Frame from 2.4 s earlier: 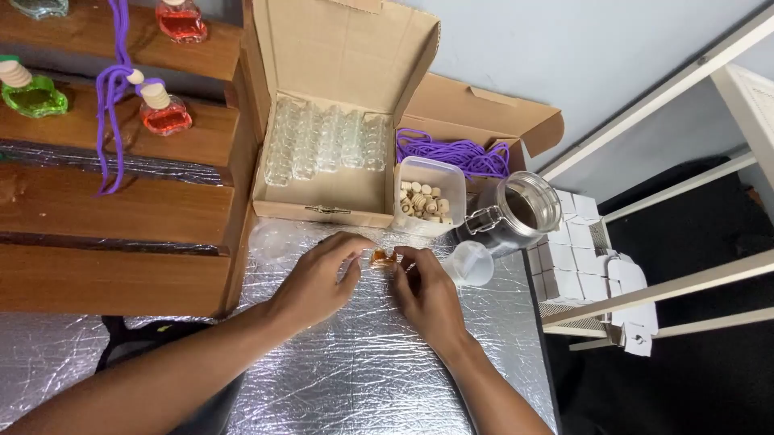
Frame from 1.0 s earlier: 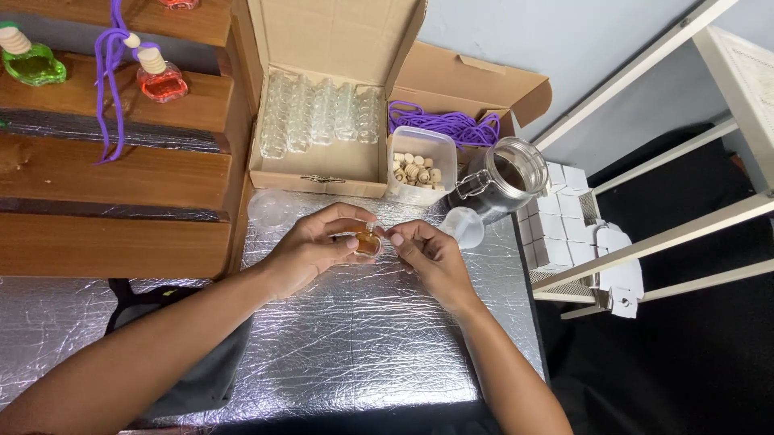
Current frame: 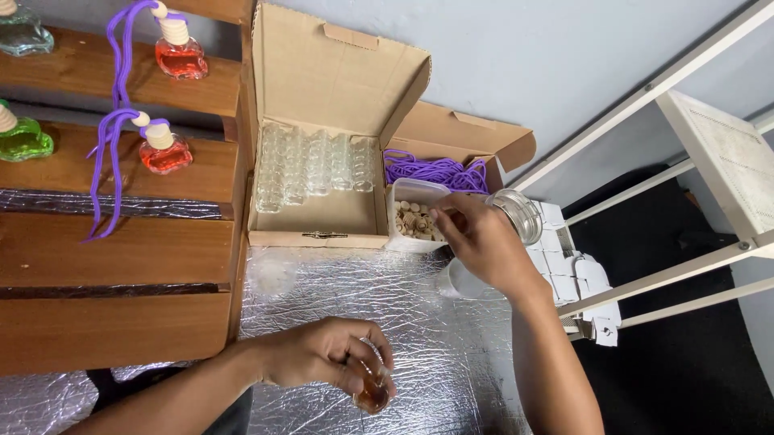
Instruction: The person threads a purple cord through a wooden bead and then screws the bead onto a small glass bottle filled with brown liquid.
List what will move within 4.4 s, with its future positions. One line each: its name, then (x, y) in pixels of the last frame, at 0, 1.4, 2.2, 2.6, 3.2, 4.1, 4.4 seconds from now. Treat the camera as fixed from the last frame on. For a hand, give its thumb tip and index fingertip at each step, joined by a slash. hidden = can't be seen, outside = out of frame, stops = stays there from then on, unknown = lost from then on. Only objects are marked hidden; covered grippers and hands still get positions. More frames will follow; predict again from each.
small glass bottle of brown liquid: (373, 393) (362, 286) (380, 361) (378, 377) (377, 347) (377, 335) (359, 283)
ribbed wooden bead cap: hidden (420, 237) (386, 274) stops
left hand: (366, 389)/(389, 367) (357, 297)/(360, 269) (375, 358)/(387, 347) (372, 370)/(390, 363) (372, 345)/(383, 336) (371, 328)/(380, 318) (354, 287)/(356, 267)
right hand: (434, 214)/(432, 217) (425, 254)/(420, 232) (384, 288)/(381, 266) (386, 287)/(387, 268) (386, 286)/(394, 268) (383, 287)/(387, 269) (384, 290)/(385, 267)

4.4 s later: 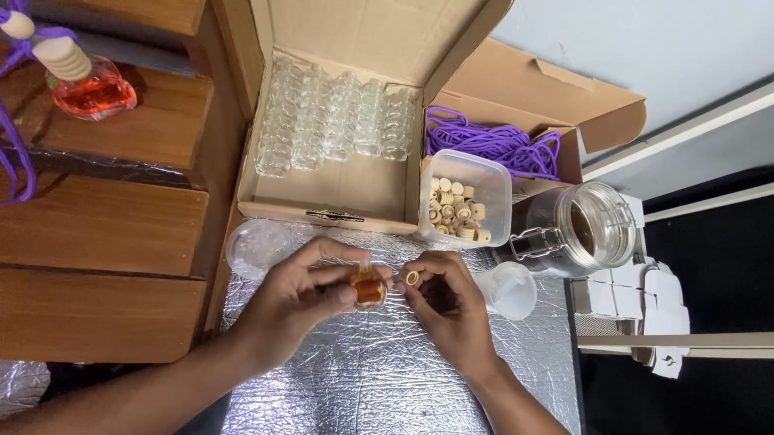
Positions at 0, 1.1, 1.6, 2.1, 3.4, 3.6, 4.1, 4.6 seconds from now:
small glass bottle of brown liquid: (368, 289) (380, 348) (379, 379) (381, 373) (379, 374) (377, 326) (376, 318) (379, 338)
left hand: (359, 296)/(367, 265) (372, 351)/(390, 324) (374, 375)/(394, 354) (376, 369)/(393, 351) (373, 368)/(394, 346) (368, 326)/(383, 299) (366, 322)/(379, 290) (371, 333)/(388, 312)

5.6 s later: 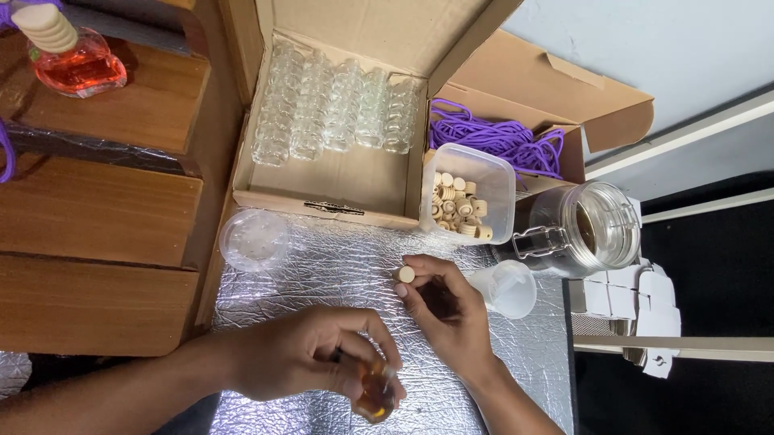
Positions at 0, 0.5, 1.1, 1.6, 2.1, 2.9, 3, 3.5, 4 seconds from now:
small glass bottle of brown liquid: (376, 394) (380, 350) (376, 401) (364, 428) (374, 413) (368, 418) (376, 392) (376, 330) (376, 418)
left hand: (368, 392)/(394, 367) (375, 347)/(390, 327) (371, 394)/(395, 373) (364, 429)/(390, 404) (366, 409)/(391, 389) (362, 415)/(392, 387) (369, 392)/(393, 365) (367, 342)/(382, 299) (369, 412)/(391, 390)
right hand: (401, 294)/(406, 263) (399, 296)/(406, 269) (393, 295)/(398, 270) (384, 302)/(403, 270) (409, 289)/(408, 263) (514, 285)/(507, 275) (541, 237)/(534, 230) (539, 162)/(532, 170) (519, 172)/(522, 168)

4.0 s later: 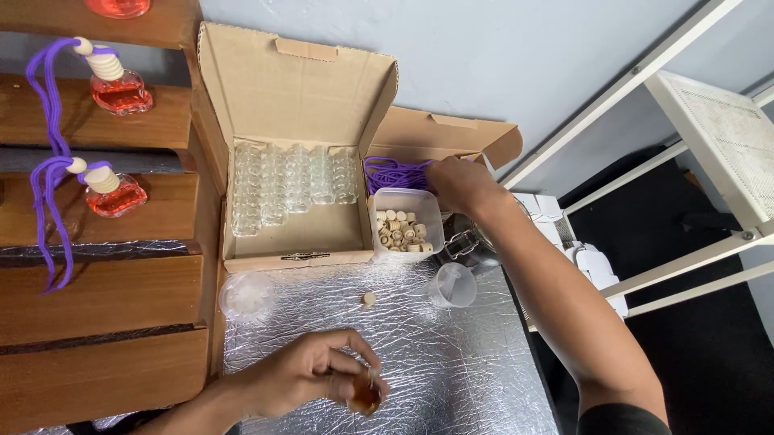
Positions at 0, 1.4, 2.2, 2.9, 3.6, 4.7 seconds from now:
small glass bottle of brown liquid: (365, 394) (363, 388) (339, 300) (365, 384) (363, 362) (335, 289)
single purple cord: hidden (401, 280) (379, 355) (373, 410) (353, 394) (350, 384)
left hand: (359, 390)/(373, 371) (357, 384)/(374, 369) (332, 308)/(333, 281) (354, 381)/(371, 362) (353, 362)/(369, 339) (320, 302)/(334, 271)
right hand: (440, 194)/(443, 191) (388, 310)/(387, 299) (377, 389)/(376, 382) (384, 368)/(379, 366) (381, 363)/(373, 354) (379, 332)/(377, 324)

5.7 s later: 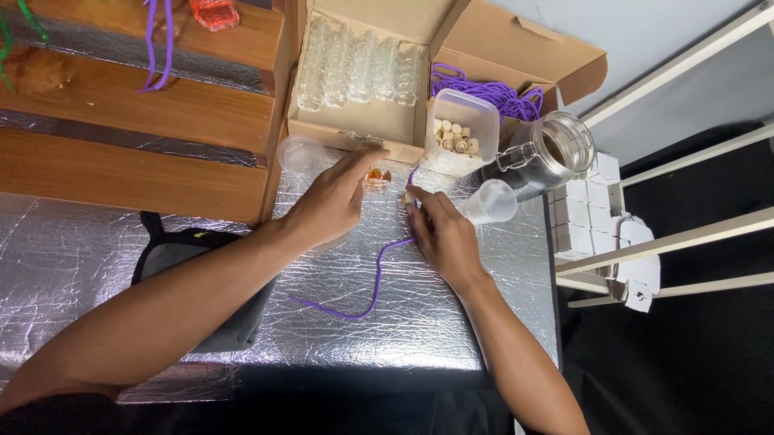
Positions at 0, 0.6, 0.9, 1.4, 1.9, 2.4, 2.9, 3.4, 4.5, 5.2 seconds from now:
ribbed wooden bead cap: (409, 198) (408, 210) (406, 213) (398, 200) (393, 190) (393, 189) (396, 201) (396, 214) (396, 220) (405, 234)
single purple cord: (379, 268) (379, 268) (379, 268) (381, 262) (392, 270) (391, 276) (394, 271) (398, 275) (399, 283) (396, 298)
left hand: (358, 181)/(389, 157) (390, 207)/(402, 195) (399, 203)/(406, 202) (391, 192)/(409, 181) (381, 186)/(394, 186) (380, 186)/(402, 187) (389, 204)/(394, 195) (394, 220)/(395, 206) (394, 227)/(394, 217) (397, 244)/(404, 224)
right hand: (409, 209)/(406, 190) (412, 217)/(410, 193) (413, 217)/(408, 195) (415, 201)/(412, 183) (413, 218)/(421, 214) (414, 208)/(411, 203) (420, 213)/(420, 197) (421, 221)/(420, 214) (411, 229)/(411, 224) (409, 233)/(401, 225)

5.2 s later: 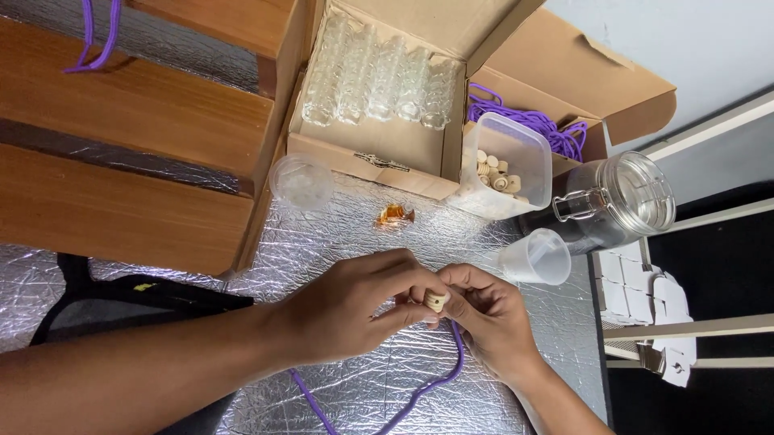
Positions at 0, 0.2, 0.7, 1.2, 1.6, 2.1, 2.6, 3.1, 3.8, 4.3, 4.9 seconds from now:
ribbed wooden bead cap: (435, 301) (434, 299) (434, 297) (435, 298) (433, 282) (430, 280) (427, 300) (461, 274) (449, 283) (460, 272) (468, 268)
single purple cord: (418, 393) (418, 392) (417, 392) (417, 393) (415, 390) (417, 386) (422, 395) (426, 359) (427, 363) (432, 345) (433, 330)
left hand: (431, 323)/(443, 296) (430, 320)/(441, 296) (430, 318)/(439, 294) (428, 320)/(442, 294) (424, 301)/(421, 276) (418, 287)/(420, 278) (420, 304)/(416, 302) (400, 258)/(399, 258) (425, 293)/(441, 278) (421, 293)/(451, 270) (399, 334)/(461, 264)
right hand: (441, 300)/(429, 288) (441, 298)/(429, 283) (441, 300)/(423, 288) (442, 297)/(424, 289) (452, 287)/(437, 277) (444, 292)/(436, 277) (422, 318)/(430, 291) (460, 288)/(466, 264) (448, 295)/(451, 269) (461, 285)/(465, 259) (464, 283)/(473, 258)

